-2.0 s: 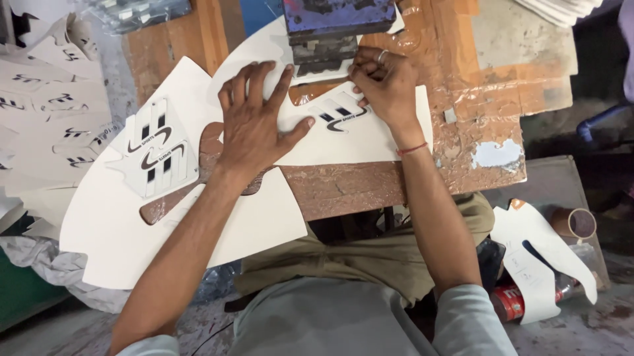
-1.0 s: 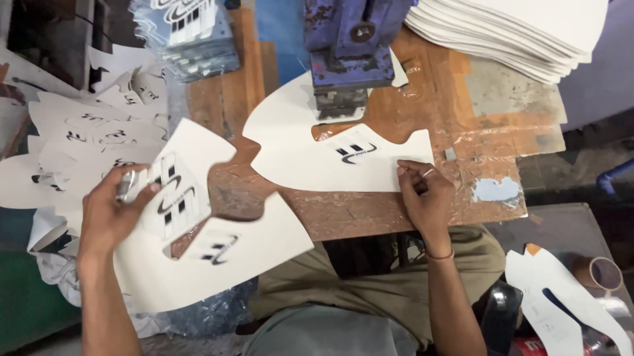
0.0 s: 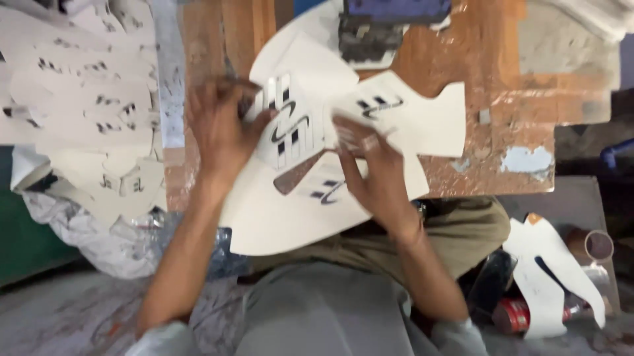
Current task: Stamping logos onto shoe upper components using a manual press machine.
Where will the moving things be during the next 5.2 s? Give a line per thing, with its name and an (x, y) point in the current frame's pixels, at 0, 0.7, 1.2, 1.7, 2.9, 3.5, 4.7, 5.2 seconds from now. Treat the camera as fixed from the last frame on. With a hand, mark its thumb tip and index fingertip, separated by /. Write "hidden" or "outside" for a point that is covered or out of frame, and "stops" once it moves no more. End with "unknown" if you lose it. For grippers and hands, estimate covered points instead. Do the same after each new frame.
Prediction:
white shoe upper with logo: (292, 178) (295, 180) (210, 190) (89, 76) hidden hidden hidden hidden
white shoe upper with logo: (362, 94) (362, 94) (362, 94) (362, 94) (201, 164) (184, 168) stops
white shoe upper with logo: hidden hidden hidden hidden hidden (401, 126) (367, 86) (355, 86)
clear logo transfer film: (282, 124) (256, 263) (495, 130) (507, 120) (550, 136) (550, 136) (536, 160) (320, 115)
clear logo transfer film: (371, 61) (371, 61) (371, 61) (371, 61) (193, 120) (186, 112) stops
left hand: (275, 106)/(257, 93) (270, 240)/(266, 234) (191, 185)/(154, 137) (173, 94)/(149, 67) (269, 137)/(249, 95) (328, 112)/(317, 59) (341, 118)/(332, 75) (340, 118)/(338, 70)
right hand: (338, 142)/(336, 120) (325, 151)/(318, 115) (523, 126)/(530, 117) (478, 131)/(486, 136) unknown

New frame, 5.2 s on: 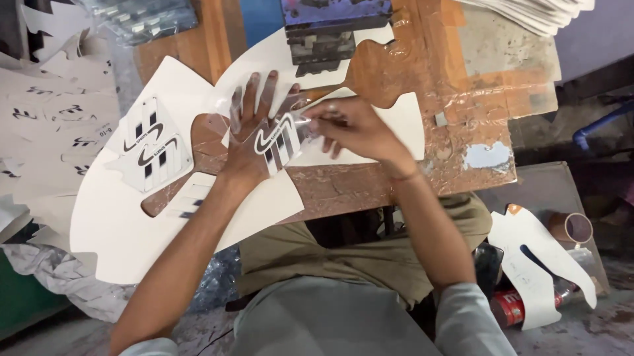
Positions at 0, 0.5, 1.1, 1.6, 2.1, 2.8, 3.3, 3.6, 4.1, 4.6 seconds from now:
white shoe upper with logo: (154, 203) (154, 203) (154, 203) (154, 203) (154, 203) (259, 220) (269, 208) (275, 199) (253, 207) (28, 124)
white shoe upper with logo: (297, 104) (281, 114) (283, 111) (299, 102) stops
clear logo transfer film: (275, 133) (321, 81) stops
clear logo transfer film: (151, 146) (151, 146) (151, 146) (151, 146) (151, 146) (253, 174) (254, 196) (216, 296) (444, 139) (439, 90)
left hand: (304, 133)/(294, 89) (305, 133)/(286, 92) (308, 131)/(286, 85) (309, 131)/(288, 85) (254, 115)/(233, 68) (240, 169)/(220, 150) (259, 201)/(258, 203) (235, 272)/(225, 269) (247, 208)/(196, 138) (46, 192)/(20, 176)
right hand: (322, 126)/(310, 117) (354, 65)/(350, 57) (352, 76)/(349, 59) (354, 73)/(351, 56) (370, 96)/(377, 83) (321, 176)/(325, 164) (298, 137)/(286, 113) (301, 150)/(294, 130) (463, 141)/(469, 140) (413, 119)/(424, 94)

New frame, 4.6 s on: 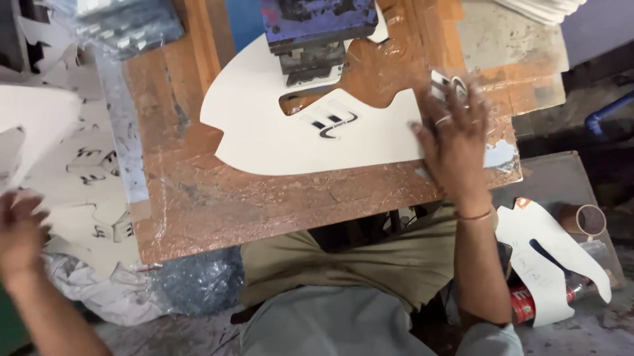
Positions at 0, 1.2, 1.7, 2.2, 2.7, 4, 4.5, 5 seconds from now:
white shoe upper with logo: (282, 111) (160, 221) (153, 220) stops
white shoe upper with logo: hidden hidden (323, 168) (296, 115) (299, 115) (283, 111) stops
clear logo transfer film: (315, 79) (153, 181) (153, 166) stops
clear logo transfer film: (448, 91) (489, 135) (489, 135) (489, 135) (489, 135) (327, 78) (317, 84) (318, 83)
left hand: (45, 199)/(18, 184) (232, 173)/(202, 128) (293, 146)/(280, 91) (296, 108)/(259, 47) (297, 105)/(271, 62) (296, 132)/(290, 93) (294, 134)/(265, 84) (296, 134)/(279, 85)

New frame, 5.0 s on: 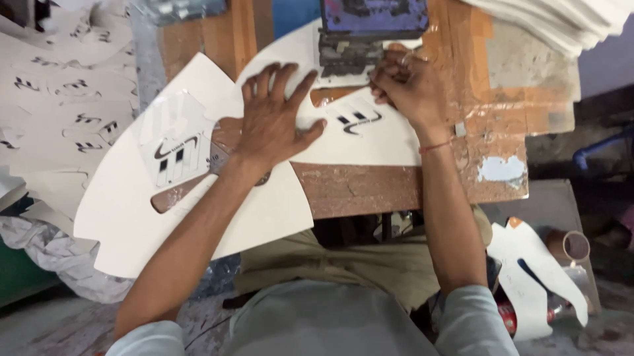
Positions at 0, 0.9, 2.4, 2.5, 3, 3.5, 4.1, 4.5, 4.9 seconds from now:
white shoe upper with logo: (163, 198) (163, 198) (255, 199) (253, 203) (253, 199) (178, 162) (69, 108) stops
white shoe upper with logo: (315, 104) (318, 102) (342, 119) (342, 119) (342, 119) (342, 119) (318, 99) (315, 106) (258, 189)
clear logo transfer film: (176, 141) (176, 141) (272, 147) (274, 150) hidden hidden hidden hidden hidden
clear logo transfer film: (347, 79) (346, 77) (348, 76) (348, 76) (348, 76) (348, 76) (348, 76) (348, 76) (260, 131)
left hand: (322, 126)/(312, 76) (322, 125)/(315, 72) (275, 115)/(273, 103) (261, 116)/(277, 109) (273, 188)/(248, 112) unknown
right hand: (376, 76)/(378, 61) (380, 72)/(384, 49) (270, 114)/(278, 108) (286, 145)/(291, 140) (444, 240)/(443, 234) (405, 181)/(406, 171) (410, 154)/(414, 151) (411, 157)/(416, 154) (301, 126)/(305, 89)

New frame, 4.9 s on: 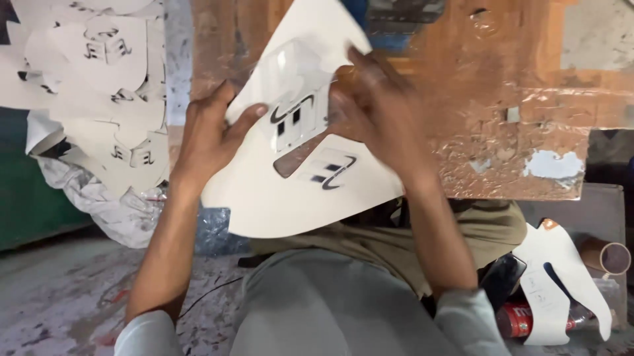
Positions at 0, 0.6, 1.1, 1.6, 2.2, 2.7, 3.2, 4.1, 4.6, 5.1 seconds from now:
white shoe upper with logo: (287, 158) (270, 163) (153, 120) (109, 53) stops
white shoe upper with logo: hidden hidden hidden hidden hidden (365, 142) (349, 88) (349, 76) stops
clear logo transfer film: (295, 99) (428, 259) hidden hidden hidden hidden hidden hidden hidden hidden
left hand: (259, 107)/(241, 102) (267, 77)/(286, 70) (159, 129)/(138, 102) (305, 153)/(307, 118) (304, 142)/(300, 115) (357, 126)/(339, 61) (355, 74)/(330, 3) outside outside unknown
right hand: (339, 98)/(349, 57) (432, 247)/(423, 239) (354, 237)/(345, 210) outside (598, 91)/(613, 46) (391, 205)/(403, 171) (420, 73)/(443, 28) (459, 118)/(477, 88) (474, 144)/(484, 129) (479, 147)/(495, 134)

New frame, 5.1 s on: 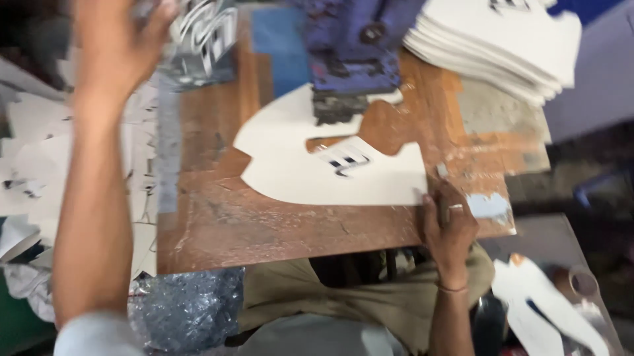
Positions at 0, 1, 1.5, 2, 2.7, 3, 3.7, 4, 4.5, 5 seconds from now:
clear logo transfer film: (236, 53) (335, 133) (337, 132) (339, 129) (339, 117) stops
clear logo transfer film: hidden hidden hidden hidden (185, 20) (185, 20) (203, 17) (235, 54) (447, 167) (449, 159)
right hand: (428, 195)/(437, 183) (364, 124)/(365, 126) (366, 127)/(367, 116) (364, 124)/(366, 112) (382, 158)/(388, 152) (393, 175)/(397, 169) (395, 182)/(399, 176) (392, 184)/(393, 174) (456, 175)/(464, 170) (464, 168)/(484, 154)

